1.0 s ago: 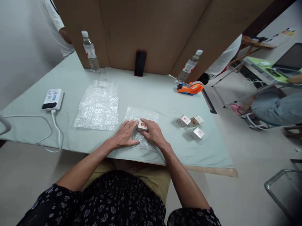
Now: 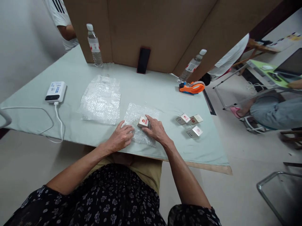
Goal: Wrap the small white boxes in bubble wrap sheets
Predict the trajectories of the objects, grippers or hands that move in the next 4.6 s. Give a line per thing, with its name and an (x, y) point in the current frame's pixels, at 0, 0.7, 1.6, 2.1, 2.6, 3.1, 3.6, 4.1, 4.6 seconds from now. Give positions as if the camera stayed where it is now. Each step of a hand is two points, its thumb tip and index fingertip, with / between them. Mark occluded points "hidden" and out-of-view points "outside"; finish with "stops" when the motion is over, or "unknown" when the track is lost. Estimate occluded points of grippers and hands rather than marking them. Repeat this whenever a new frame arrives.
bubble wrap sheet: (141, 124) (146, 117) (144, 121) (141, 120) (143, 120) (146, 120) (148, 121) (144, 121) (148, 121)
bubble wrap sheet: (101, 102) (101, 102) (101, 102) (101, 102) (101, 102) (101, 102) (101, 102) (101, 102) (112, 98)
left hand: (130, 139)/(133, 138) (143, 120)/(141, 121) (138, 124)/(138, 121) (130, 121)/(124, 115) (131, 122)/(128, 121) (136, 120)/(134, 120) (140, 125)/(144, 126) (143, 127)/(145, 126) (145, 127)/(147, 124)
right hand: (143, 128)/(145, 116) (148, 120)/(149, 122) (142, 130)/(140, 127) (140, 129)/(139, 126) (140, 130)/(140, 126) (140, 129)/(140, 127) (146, 132)/(141, 130) (139, 114)/(139, 112) (117, 106)/(112, 106)

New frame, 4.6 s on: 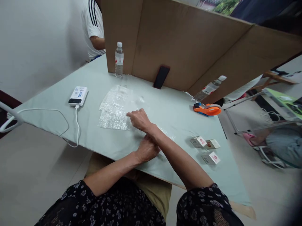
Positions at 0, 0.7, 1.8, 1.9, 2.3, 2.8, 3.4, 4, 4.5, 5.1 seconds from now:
small white box with red logo: hidden hidden (164, 151) (163, 151) (162, 150) (161, 147) (159, 146) (160, 146) (160, 146) (158, 146)
bubble wrap sheet: (163, 139) hidden (163, 144) (162, 144) (161, 143) (159, 140) (158, 140) (160, 141) (162, 143) (158, 146)
bubble wrap sheet: (132, 112) (134, 123) stops
left hand: (158, 145)/(160, 141) (158, 145)/(160, 142) (158, 149)/(159, 150) (159, 149)/(159, 150) (158, 149)/(161, 148) (161, 147)/(159, 144) (158, 149)/(161, 143) (159, 150)/(166, 138) (159, 148)/(160, 146) (158, 145)/(158, 141)
right hand: (133, 118)/(127, 117) (141, 128)/(138, 124) (166, 146)/(166, 141) (165, 145)/(166, 140) (164, 152)/(161, 142) (163, 151)/(160, 135) (163, 137)/(163, 137) (159, 133)/(163, 137) (164, 134)/(164, 135) (163, 145)/(161, 146)

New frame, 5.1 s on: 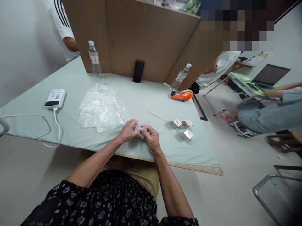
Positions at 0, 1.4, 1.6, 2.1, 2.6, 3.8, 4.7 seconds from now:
small white box with red logo: (139, 131) (138, 135) (138, 135) (138, 133) (139, 133) (168, 111) (166, 110)
bubble wrap sheet: (139, 131) (138, 135) (138, 135) (138, 132) (139, 133) (168, 111) (166, 110)
small white box with red logo: (175, 124) (175, 124) (175, 124) (175, 124) (175, 124) (175, 124) (166, 121)
bubble wrap sheet: (111, 114) (111, 114) (111, 114) (111, 114) (111, 114) (120, 112) (139, 127)
left hand: (139, 130)/(139, 127) (137, 137)/(139, 123) (138, 138)/(139, 123) (137, 134)/(138, 123) (139, 132)/(138, 124) (126, 130)/(129, 123) (135, 143)/(138, 145)
right hand: (142, 129)/(142, 130) (142, 132)/(141, 129) (142, 125)/(142, 128) (143, 127)/(142, 129) (138, 137)/(139, 130) (165, 111)/(168, 106) (164, 125)/(167, 115)

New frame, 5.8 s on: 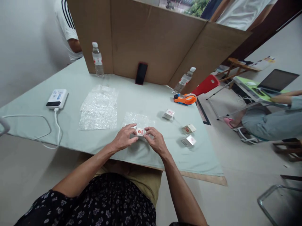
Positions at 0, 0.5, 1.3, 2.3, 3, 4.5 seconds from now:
small white box with red logo: (140, 132) (140, 135) (138, 135) (133, 137) hidden (141, 134)
bubble wrap sheet: (139, 126) (140, 127) (139, 128) (138, 133) (142, 134) (140, 131)
left hand: (135, 138)/(136, 137) (138, 133)/(136, 135) (137, 133)/(136, 134) (130, 133)/(126, 134) (138, 136)/(140, 137) (142, 138)/(142, 130)
right hand: (144, 135)/(145, 136) (144, 135)/(145, 137) (139, 138)/(137, 137) (137, 138)/(135, 137) (146, 141)/(141, 140) (142, 141)/(139, 128)

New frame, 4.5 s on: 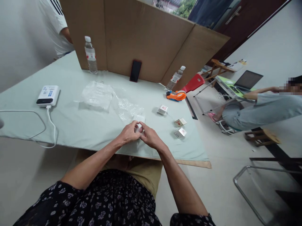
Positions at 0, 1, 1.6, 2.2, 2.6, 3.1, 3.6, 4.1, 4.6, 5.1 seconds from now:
bubble wrap sheet: (139, 125) (140, 127) (141, 130) (138, 132) stops
left hand: (140, 133)/(140, 125) (139, 133)/(144, 131) (138, 132)/(140, 128) (138, 128)/(139, 127) (138, 134)/(139, 123) (139, 135)/(138, 121) (139, 134)/(138, 120) (139, 135)/(138, 120) (139, 134)/(139, 121) (137, 139)/(139, 122)
right hand: (140, 135)/(137, 123) (141, 122)/(145, 124) (143, 126)/(143, 126) (139, 133)/(140, 129) (142, 129)/(142, 131) (141, 132)/(139, 129) (143, 133)/(144, 128) (142, 134)/(141, 131) (142, 133)/(142, 128) (142, 131)/(142, 131)

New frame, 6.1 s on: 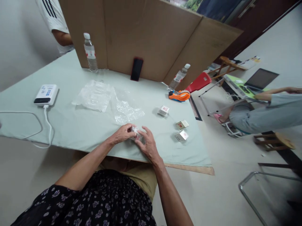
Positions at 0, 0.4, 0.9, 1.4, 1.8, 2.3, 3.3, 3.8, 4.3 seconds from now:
small white box with red logo: (136, 133) (156, 126) (161, 122) stops
bubble wrap sheet: (136, 132) (156, 126) (161, 122) stops
bubble wrap sheet: (126, 110) (126, 110) (126, 110) (126, 108) (121, 122) (116, 134) (111, 135) (120, 137) (129, 130)
left hand: (135, 134)/(137, 128) (135, 135)/(136, 126) (122, 125)/(124, 127) (116, 129)/(119, 126) (119, 121)/(121, 117) (106, 131)/(111, 128) (106, 138)/(107, 129) (119, 137)/(121, 130) (121, 125)/(119, 118)
right hand: (136, 140)/(137, 131) (156, 124)/(157, 121) (148, 123)/(148, 119) (142, 117)/(142, 115) (132, 125)/(126, 122) (137, 133)/(141, 127) (134, 124)/(134, 119) (144, 128)/(144, 123) (168, 127)/(168, 123)

